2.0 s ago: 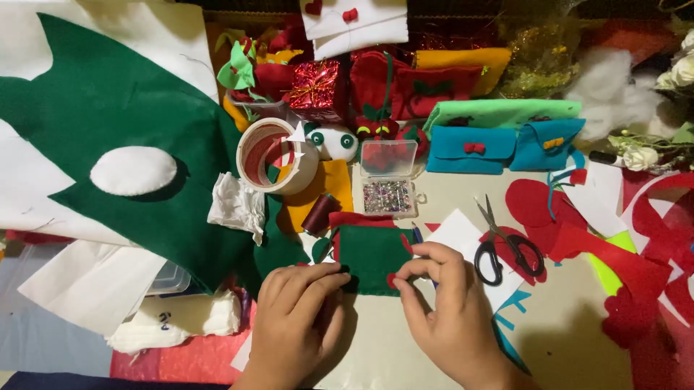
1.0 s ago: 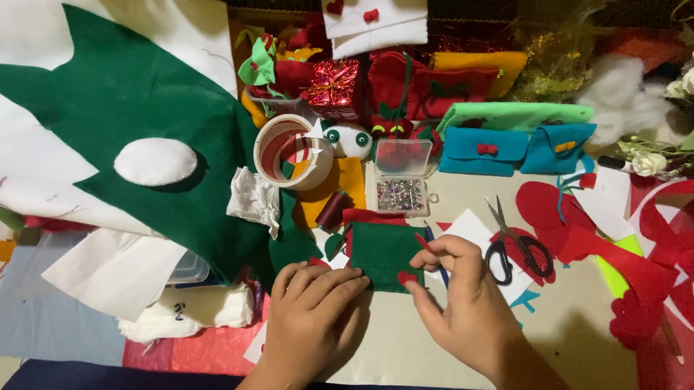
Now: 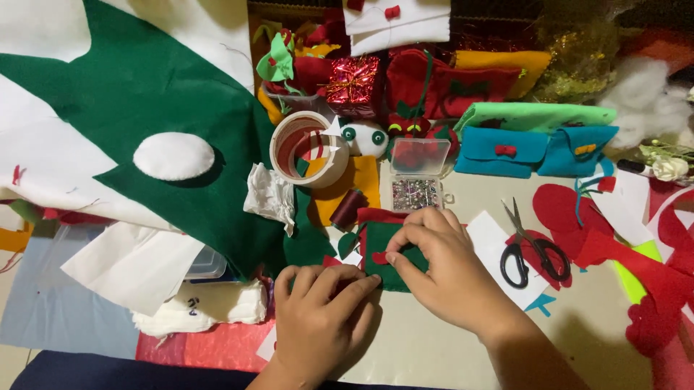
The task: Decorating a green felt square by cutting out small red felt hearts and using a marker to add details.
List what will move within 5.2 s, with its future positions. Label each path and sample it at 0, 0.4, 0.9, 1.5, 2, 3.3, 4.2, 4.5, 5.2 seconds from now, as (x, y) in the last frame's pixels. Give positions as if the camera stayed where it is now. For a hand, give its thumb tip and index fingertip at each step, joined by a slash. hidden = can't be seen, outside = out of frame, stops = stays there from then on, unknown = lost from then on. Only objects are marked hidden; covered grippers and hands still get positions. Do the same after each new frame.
small red felt heart: (381, 258) (380, 258) (389, 330) (387, 360) (386, 360) (380, 349) (386, 337) (383, 343) (376, 331)
left hand: (374, 289)/(374, 282) (372, 287)/(373, 284) (369, 316)/(387, 285) (383, 356)/(387, 344) (374, 355)/(380, 349) (378, 351)/(369, 338) (365, 349)/(369, 312) (374, 348)/(372, 316) (382, 339)/(373, 331)
right hand: (392, 254)/(389, 253) (391, 259)/(390, 264) (405, 328)/(400, 328) (406, 353)/(406, 351) (405, 354)/(406, 350) (391, 352)/(396, 348) (406, 339)/(404, 341) (405, 347)/(403, 344) (400, 352)/(392, 338)

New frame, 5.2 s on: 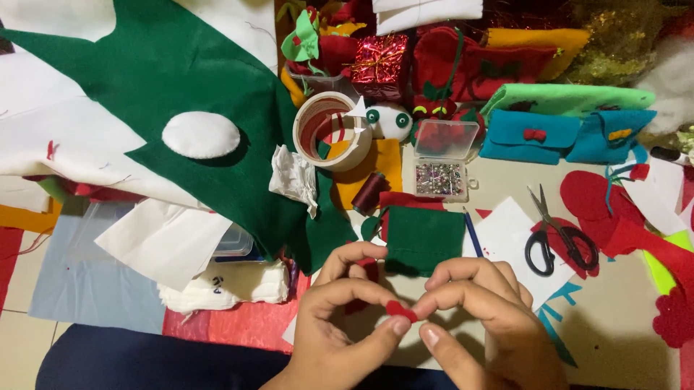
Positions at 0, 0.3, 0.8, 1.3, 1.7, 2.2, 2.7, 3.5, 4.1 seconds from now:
small red felt heart: (401, 311) (388, 307) (383, 310) (386, 312) (381, 313) (403, 311) (417, 269) (405, 246) (403, 244)
left hand: (408, 318)/(400, 310) (397, 308)/(387, 299) (393, 314)/(384, 308) (397, 314)/(387, 309) (398, 316)/(386, 310) (364, 321)/(400, 303) (373, 285)/(366, 229) (425, 340)/(411, 266) (422, 341)/(410, 266)
right hand: (425, 332)/(416, 319) (427, 357)/(407, 304) (423, 343)/(401, 298) (426, 354)/(400, 311) (415, 343)/(397, 311) (417, 314)/(414, 301) (435, 270)/(428, 279) (417, 239)/(412, 246) (415, 239)/(411, 245)

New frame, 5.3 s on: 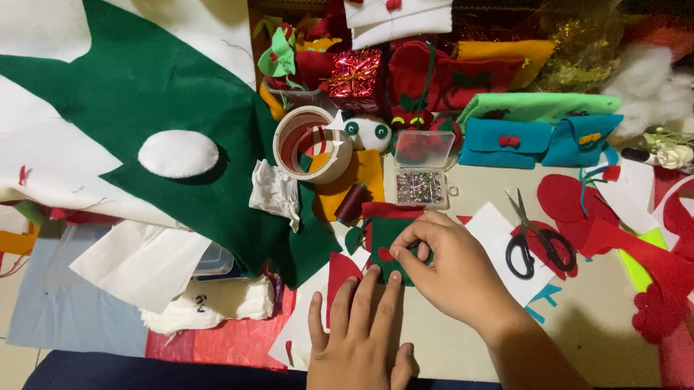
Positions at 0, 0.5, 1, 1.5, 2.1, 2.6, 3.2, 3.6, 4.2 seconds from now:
small red felt heart: hidden hidden hidden hidden hidden (438, 282) (446, 283) (444, 282) (433, 260)
left hand: (410, 347)/(393, 277) (411, 350)/(394, 276) (408, 349)/(393, 277) (409, 344)/(394, 275) (399, 314)/(382, 253) (405, 314)/(390, 254) (429, 349)/(414, 272) (433, 351)/(413, 272) (443, 366)/(414, 273)
right hand: (399, 248)/(394, 256) (396, 256)/(394, 258) (379, 251)/(405, 249) (421, 267)/(382, 258) (438, 269)/(396, 254) (465, 278)/(460, 261) (449, 289)/(452, 287) (445, 286)/(449, 283) (438, 263)/(439, 250)

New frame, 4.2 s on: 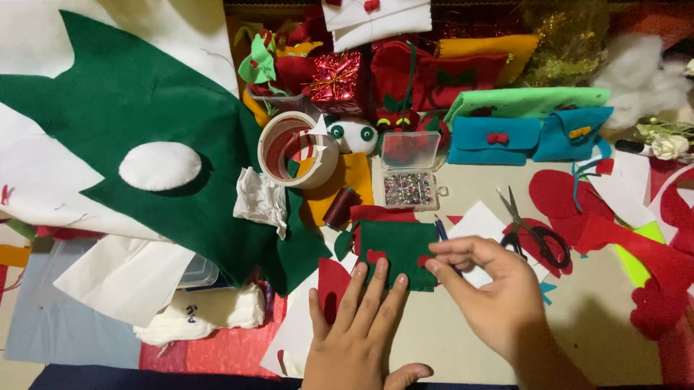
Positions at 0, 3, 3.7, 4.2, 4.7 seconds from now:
small red felt heart: (424, 261) hidden hidden hidden (589, 271)
left hand: (435, 370)/(403, 276) (429, 340)/(386, 254) (423, 335)/(380, 251) stops
right hand: (429, 264)/(429, 251) (653, 305)/(662, 298) (636, 322)/(649, 278) (584, 293)/(581, 265) (585, 280)/(592, 277)

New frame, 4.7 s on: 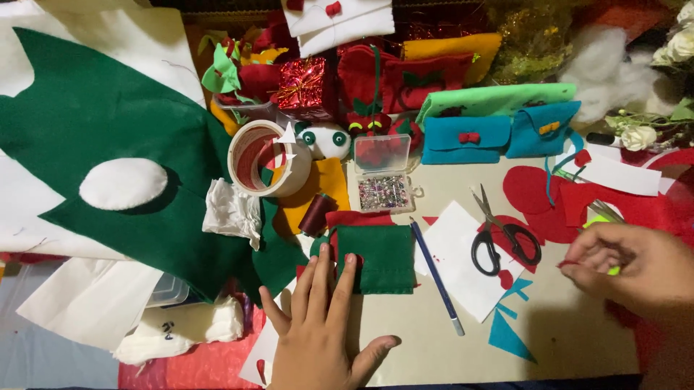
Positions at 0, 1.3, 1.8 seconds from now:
small red felt heart: (566, 263) (356, 376) outside
black-handled scissors: (497, 230) (497, 230) (484, 222)
left hand: (401, 335)/(354, 257) outside/(352, 373) outside
right hand: (563, 272)/(569, 268) (625, 310)/(622, 296) (462, 248)/(504, 217)

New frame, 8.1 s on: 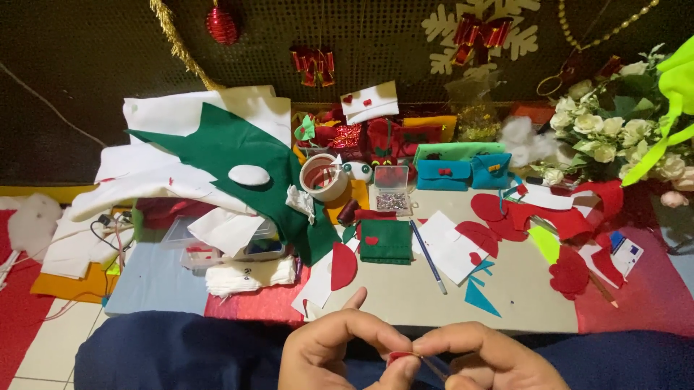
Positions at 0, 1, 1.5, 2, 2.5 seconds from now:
small red felt heart: (399, 356) (413, 355) (435, 375) (439, 377) (444, 356)
left hand: (419, 353)/(406, 344) (428, 364)/(397, 327) (423, 385)/(401, 343) (440, 383)/(404, 349) (394, 377)/(431, 358)

